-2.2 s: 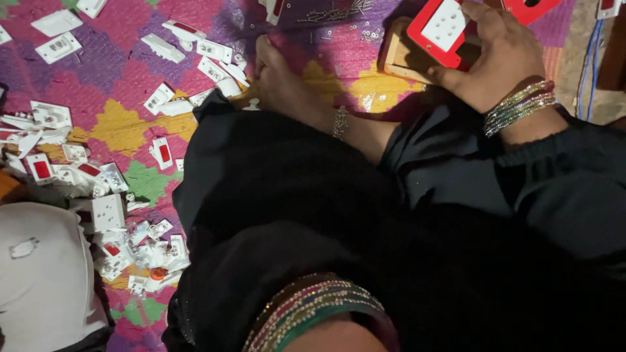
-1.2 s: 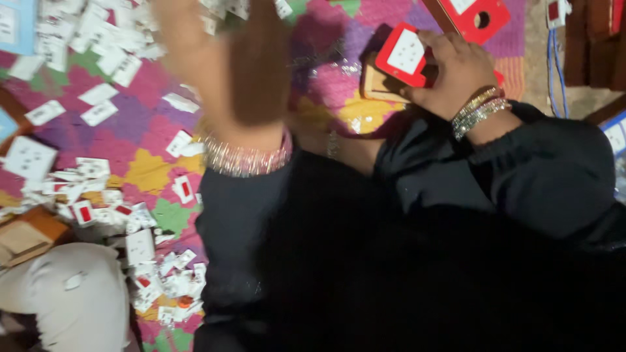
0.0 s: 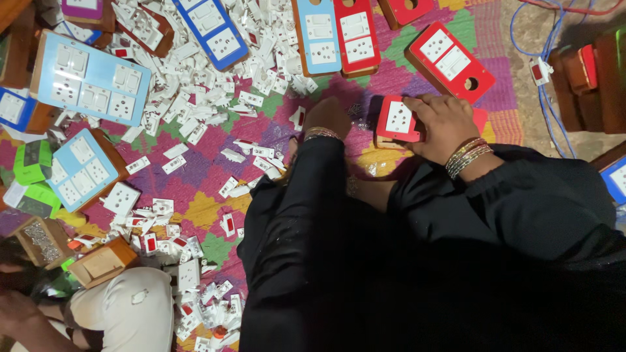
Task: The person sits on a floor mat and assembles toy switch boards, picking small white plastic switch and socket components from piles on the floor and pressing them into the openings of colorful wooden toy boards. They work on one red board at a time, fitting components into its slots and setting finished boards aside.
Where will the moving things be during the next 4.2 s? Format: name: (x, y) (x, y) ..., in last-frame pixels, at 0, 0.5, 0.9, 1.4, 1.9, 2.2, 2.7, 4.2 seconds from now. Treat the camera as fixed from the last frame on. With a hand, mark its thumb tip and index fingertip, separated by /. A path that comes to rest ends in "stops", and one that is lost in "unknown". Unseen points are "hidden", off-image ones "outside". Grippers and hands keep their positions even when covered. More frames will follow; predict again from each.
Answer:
left hand: (337, 121)/(332, 121) (379, 114)/(378, 116) (386, 120)/(384, 119) (390, 117)/(388, 115) (392, 116)/(387, 115) (392, 119)/(388, 116) (393, 116)/(391, 110) (365, 94)/(370, 94)
right hand: (409, 150)/(407, 101) (406, 153)/(397, 111) (408, 157)/(395, 113) (406, 156)/(395, 111) (403, 153)/(397, 109) (404, 153)/(397, 109) (407, 145)/(404, 101) (405, 132)/(406, 107)

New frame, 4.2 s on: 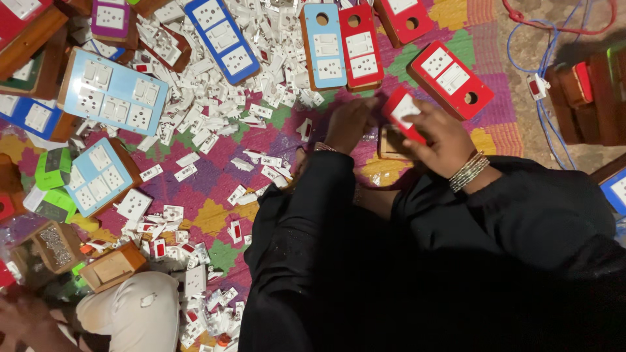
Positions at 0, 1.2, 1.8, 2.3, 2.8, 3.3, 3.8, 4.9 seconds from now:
red switchboard faceplate with white socket: (419, 129) (414, 153) (411, 156) (409, 156) (412, 157) (411, 155) stops
left hand: (369, 107)/(374, 108) (373, 123)/(372, 126) (387, 125)/(385, 127) (387, 125)/(384, 125) (386, 123)/(387, 125) (389, 121)/(388, 118) (391, 122)/(389, 124) (390, 121)/(385, 124)
right hand: (408, 143)/(408, 119) (417, 125)/(405, 123) (410, 130)/(398, 127) (410, 131)/(397, 126) (410, 130)/(396, 128) (413, 128)/(401, 126) (408, 128)/(399, 126) (406, 129)/(397, 126)

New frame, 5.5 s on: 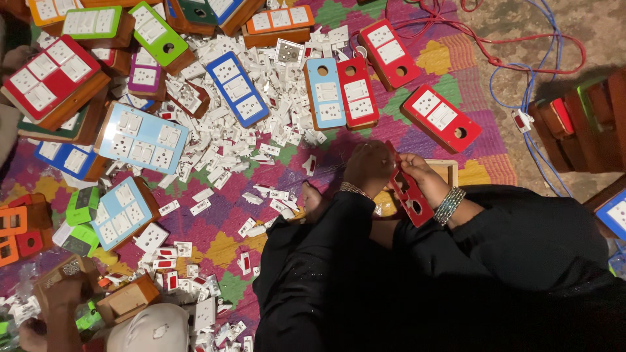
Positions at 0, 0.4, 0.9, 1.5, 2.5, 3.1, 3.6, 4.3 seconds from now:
red switchboard faceplate with white socket: (407, 186) (407, 184) (408, 184) (408, 184) (406, 177) (411, 172) (410, 173) (415, 168)
left hand: (390, 154)/(387, 161) (384, 160)/(388, 157) (386, 163)/(389, 153) (391, 167)/(393, 159) (348, 152)/(344, 150) (354, 166)/(353, 168) (359, 169)/(357, 168) (383, 152)/(381, 152)
right hand: (404, 163)/(397, 160) (404, 161)/(398, 158) (404, 161)/(398, 158) (405, 162)/(399, 158) (408, 159)/(397, 150) (414, 153)/(400, 145) (414, 152)/(400, 146) (425, 147)/(406, 140)

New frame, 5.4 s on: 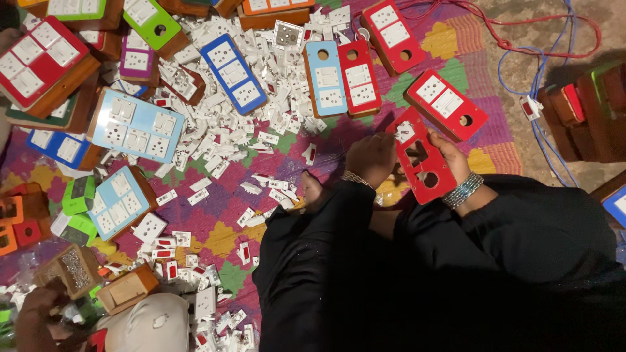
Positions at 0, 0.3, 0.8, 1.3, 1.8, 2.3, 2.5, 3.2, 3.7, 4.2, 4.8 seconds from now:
right hand: (434, 135)/(415, 128) (435, 133)/(415, 127) (432, 135)/(412, 125) (432, 134)/(408, 126) (434, 134)/(411, 125) (435, 133)/(411, 129) (435, 133)/(410, 129) (436, 135)/(411, 130) (436, 134)/(413, 129) (435, 132)/(412, 129) (413, 146)/(402, 136)

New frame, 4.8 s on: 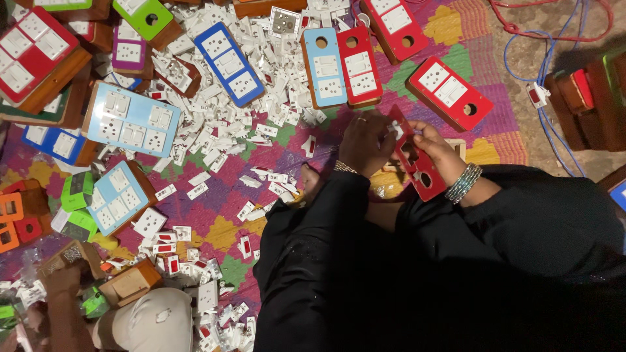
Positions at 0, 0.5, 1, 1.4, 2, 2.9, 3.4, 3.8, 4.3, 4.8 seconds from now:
red switchboard faceplate with white socket: (414, 154) (416, 160) (399, 149) (388, 155) (444, 135) (410, 166) (414, 161) (414, 164) (412, 159) (407, 158)
small white switch module: hidden hidden hidden hidden hidden hidden hidden hidden (296, 97) (381, 134)
left hand: (390, 133)/(387, 123) (397, 136)/(398, 123) (385, 147)/(376, 157) (377, 157)/(375, 162) (426, 157)/(419, 160) (326, 154)/(320, 148) (298, 116)/(294, 110) (304, 109)/(298, 87) (302, 98)/(297, 92) (355, 140)/(352, 123)
right hand: (416, 137)/(404, 126) (412, 138)/(403, 127) (396, 168)/(398, 130) (394, 191)/(403, 135) (459, 175)/(478, 121) (422, 193)/(420, 146) (426, 188)/(425, 143) (426, 192)/(425, 144) (425, 186)/(421, 139) (419, 183)/(418, 140)

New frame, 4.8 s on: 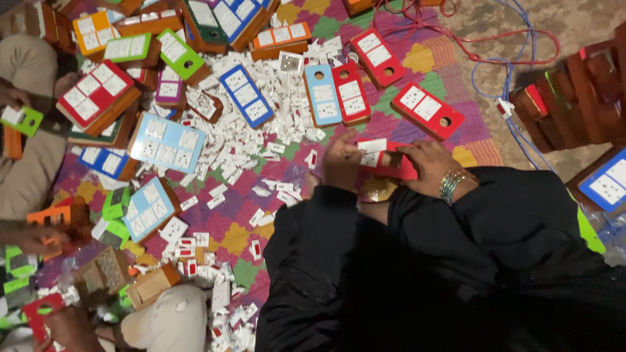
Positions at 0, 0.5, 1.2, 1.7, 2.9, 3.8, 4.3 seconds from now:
red switchboard faceplate with white socket: (393, 162) (389, 165) (390, 162) (389, 166) (387, 175) (385, 174) (389, 171)
small white switch module: (372, 146) (384, 158) (389, 159) (377, 164) (390, 175) (385, 173) (389, 170)
left hand: (350, 151)/(346, 138) (375, 167)/(376, 163) (380, 170)/(380, 165) (369, 166)/(371, 158) (378, 175)/(386, 167) (307, 140)/(296, 124) (303, 135)/(293, 113)
right hand: (405, 183)/(400, 147) (403, 188)/(397, 152) (403, 187)/(398, 149) (403, 191)/(393, 152) (403, 195)/(391, 154) stops

